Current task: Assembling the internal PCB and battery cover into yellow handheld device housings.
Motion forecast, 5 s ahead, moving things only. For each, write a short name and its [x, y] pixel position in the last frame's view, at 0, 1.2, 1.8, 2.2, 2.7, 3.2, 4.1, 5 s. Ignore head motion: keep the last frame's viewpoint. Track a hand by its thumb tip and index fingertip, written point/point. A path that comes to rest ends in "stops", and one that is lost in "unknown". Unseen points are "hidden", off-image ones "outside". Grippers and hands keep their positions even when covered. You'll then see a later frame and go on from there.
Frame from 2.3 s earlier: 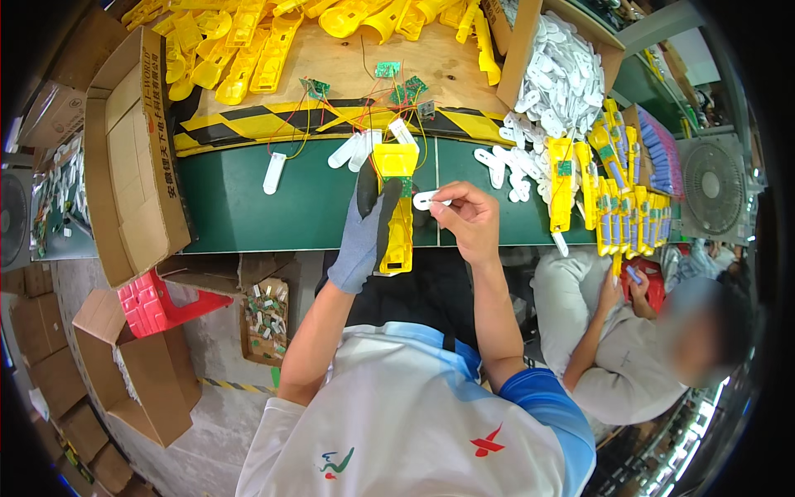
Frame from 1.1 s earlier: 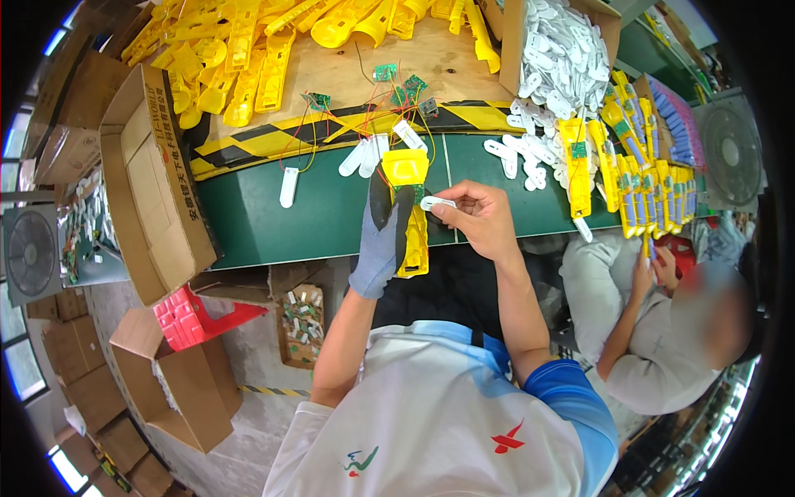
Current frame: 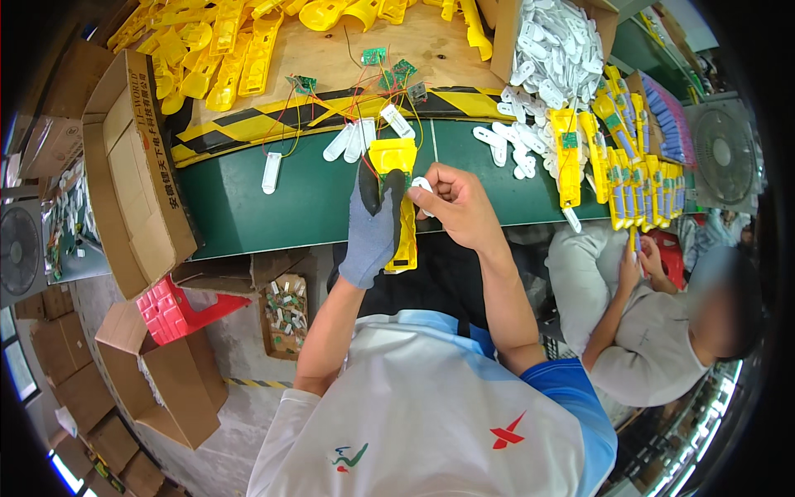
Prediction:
white oblong plastic cover: [421, 186] [431, 183] [430, 188] [437, 187] [435, 196] [424, 191] [434, 195] [428, 179]
left hand: [397, 174]/[396, 163] [399, 171]/[387, 148] [397, 176]/[399, 171] [396, 182]/[393, 173] [395, 182]/[390, 172] [395, 185]/[392, 174] [402, 179]/[403, 170] [409, 185]/[407, 170]
right hand: [412, 192]/[419, 197] [425, 189]/[429, 183] [418, 196]/[419, 186] [426, 191]/[424, 186] [430, 196]/[423, 197] [414, 198]/[415, 193] [421, 207]/[431, 222] [422, 199]/[426, 177]

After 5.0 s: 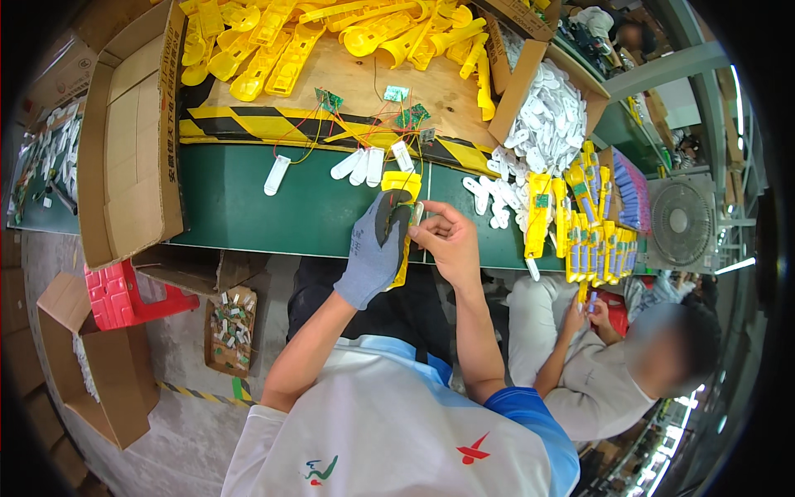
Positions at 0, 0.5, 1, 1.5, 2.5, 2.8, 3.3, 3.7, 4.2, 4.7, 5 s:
yellow plastic housing: [399, 229] [393, 228] [395, 231] [393, 229] [420, 245] [441, 266] [419, 247] [392, 227] [385, 216] [360, 230] [384, 231]
green circuit board with wires: [400, 212] [388, 210] [388, 213] [391, 214] [403, 216] [426, 242] [404, 216] [369, 197] [362, 192] [339, 214] [343, 206]
white oblong plastic cover: [417, 214] [412, 214] [415, 216] [413, 216] [406, 213] [421, 231] [388, 206] [377, 197] [378, 193] [363, 207] [347, 199]
left hand: [403, 216]/[402, 201] [401, 216]/[399, 200] [397, 221]/[396, 208] [399, 221]/[399, 208] [399, 222]/[375, 178] [411, 252]/[387, 191] [379, 219]/[360, 169] [356, 199]/[355, 174] [361, 194]/[356, 171] [345, 230]/[335, 184] [321, 215]/[336, 187]
right hand: [409, 231]/[415, 211] [410, 234]/[414, 202] [415, 231]/[414, 205] [412, 234]/[415, 205] [399, 290]/[425, 238] [414, 313]/[411, 273] [439, 297]/[439, 282] [441, 268]/[434, 260] [431, 267]/[426, 251] [400, 280]/[390, 242] [425, 268]/[398, 232]

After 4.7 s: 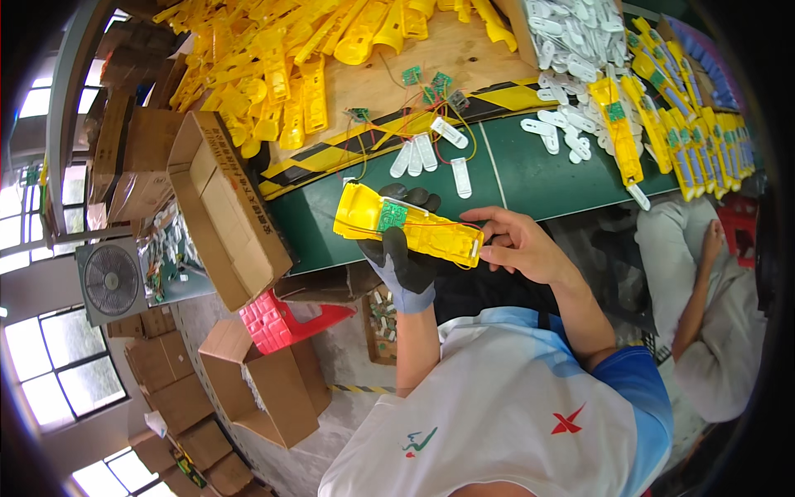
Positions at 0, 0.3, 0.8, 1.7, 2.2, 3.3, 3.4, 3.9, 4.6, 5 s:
yellow plastic housing: [409, 226] [430, 219] [486, 191] [649, 137] stops
green circuit board with wires: [393, 216] [394, 207] [454, 169] [649, 117] stops
white oblong plastic cover: [405, 205] [405, 197] [473, 163] hidden hidden hidden hidden hidden hidden hidden
green circuit board with wires: hidden hidden hidden hidden hidden hidden hidden hidden [438, 150] [434, 185]
dark circuit board with wires: [458, 101] [458, 101] [458, 101] [458, 101] [456, 97] [410, 15] outside [421, 12] [486, 60] [486, 60]
left hand: [388, 234]/[377, 193] [382, 221]/[395, 188] [445, 176]/[456, 157] [423, 189]/[396, 160] [448, 185]/[418, 151] [398, 184]/[372, 161] [412, 185]/[386, 158] [427, 188]/[406, 157] [411, 187]/[385, 153] [423, 195]/[414, 185]
right hand: [482, 255]/[467, 219] [497, 238]/[466, 208] [541, 231]/[513, 187] [659, 181]/[665, 168] [459, 108]/[462, 88] [425, 14]/outside [429, 1]/outside [432, 0]/outside [439, 124]/[437, 130] [458, 188]/[447, 177]

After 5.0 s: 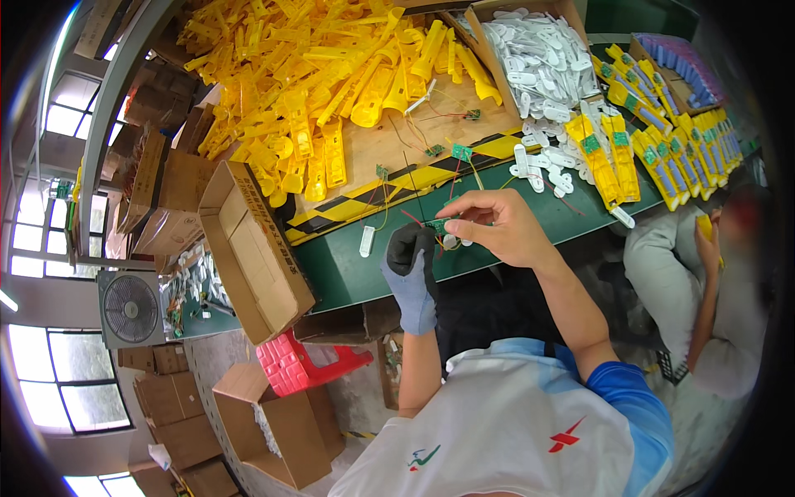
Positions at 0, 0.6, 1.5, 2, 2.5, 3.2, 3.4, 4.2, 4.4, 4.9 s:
yellow plastic housing: hidden hidden [326, 202] [478, 368] [407, 314] [435, 276] [436, 271] stops
green circuit board with wires: [434, 227] [449, 237] [460, 248] [519, 306] [454, 290] [432, 261] [434, 256] [430, 252] stops
left hand: [426, 238]/[418, 230] [438, 246]/[425, 236] [262, 202]/[274, 172] [471, 346]/[481, 329] [381, 311]/[399, 287] [404, 263]/[427, 254] [406, 258]/[430, 251] [419, 257]/[430, 252] [419, 258]/[426, 249] [418, 253]/[426, 245]
right hand: [451, 226]/[443, 220] [473, 240]/[473, 229] [477, 251]/[476, 241] [517, 300]/[514, 286] [466, 283]/[469, 273] [441, 256]/[442, 250] [444, 251]/[446, 245] [440, 252]/[448, 249] [439, 254]/[447, 252] [444, 244]/[450, 243]

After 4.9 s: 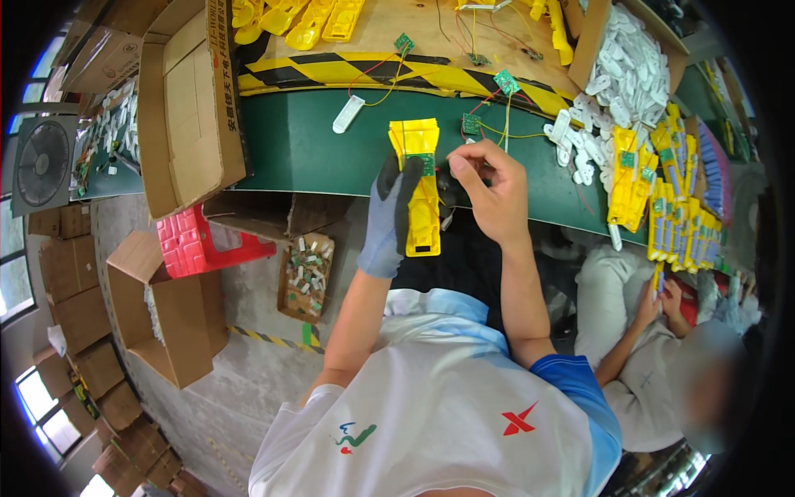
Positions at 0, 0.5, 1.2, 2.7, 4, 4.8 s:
yellow plastic housing: [419, 188] [421, 193] [428, 177] [445, 174] [446, 179] [450, 170]
green circuit board with wires: [421, 164] [417, 175] [425, 161] [443, 154] [444, 164] [449, 160]
left hand: [415, 160]/[423, 154] [426, 165]/[432, 163] [433, 163]/[433, 150] [452, 151]/[453, 144] [458, 166]/[449, 127] [456, 168]/[441, 136]
right hand: [453, 165]/[458, 166] [451, 247]/[450, 224] [578, 139]/[588, 136] [479, 173]/[484, 167] [467, 182]/[466, 152] [466, 179]/[470, 151]

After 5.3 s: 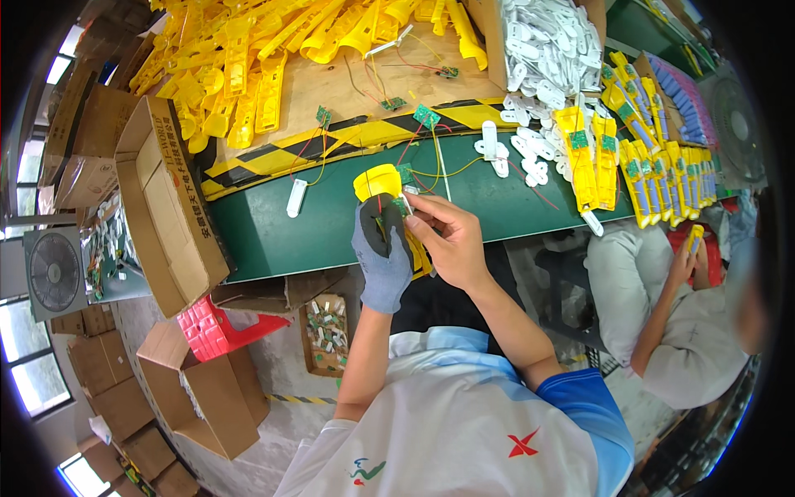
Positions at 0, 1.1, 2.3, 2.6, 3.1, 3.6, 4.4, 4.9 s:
yellow plastic housing: [394, 221] [389, 223] [402, 192] [400, 194] [461, 195] [539, 154] [528, 151] [528, 151]
green circuit board with wires: [391, 209] [389, 217] [394, 176] [393, 175] [458, 176] [538, 133] [521, 130] [521, 130]
white oblong plastic cover: [406, 205] hidden [405, 171] [392, 170] [458, 174] hidden hidden hidden
green circuit board with wires: [426, 117] [426, 117] [426, 117] [426, 117] [426, 117] [426, 117] [426, 117] [406, 109]
green circuit board with wires: [404, 173] [404, 173] [404, 173] [404, 173] [404, 173] [404, 173] [404, 173] [371, 168]
left hand: [392, 213]/[384, 199] [400, 222]/[376, 201] [389, 177]/[351, 148] [380, 181]/[340, 155] [437, 177]/[418, 142] [450, 206]/[437, 165] [423, 223]/[401, 205] [363, 227]/[341, 216]
right hand: [410, 222]/[405, 196] [417, 243]/[406, 206] [482, 274]/[491, 267] [492, 251]/[498, 239] [479, 274]/[518, 226] [528, 193]/[555, 169] [455, 139]/[466, 114] [406, 106]/[411, 100]

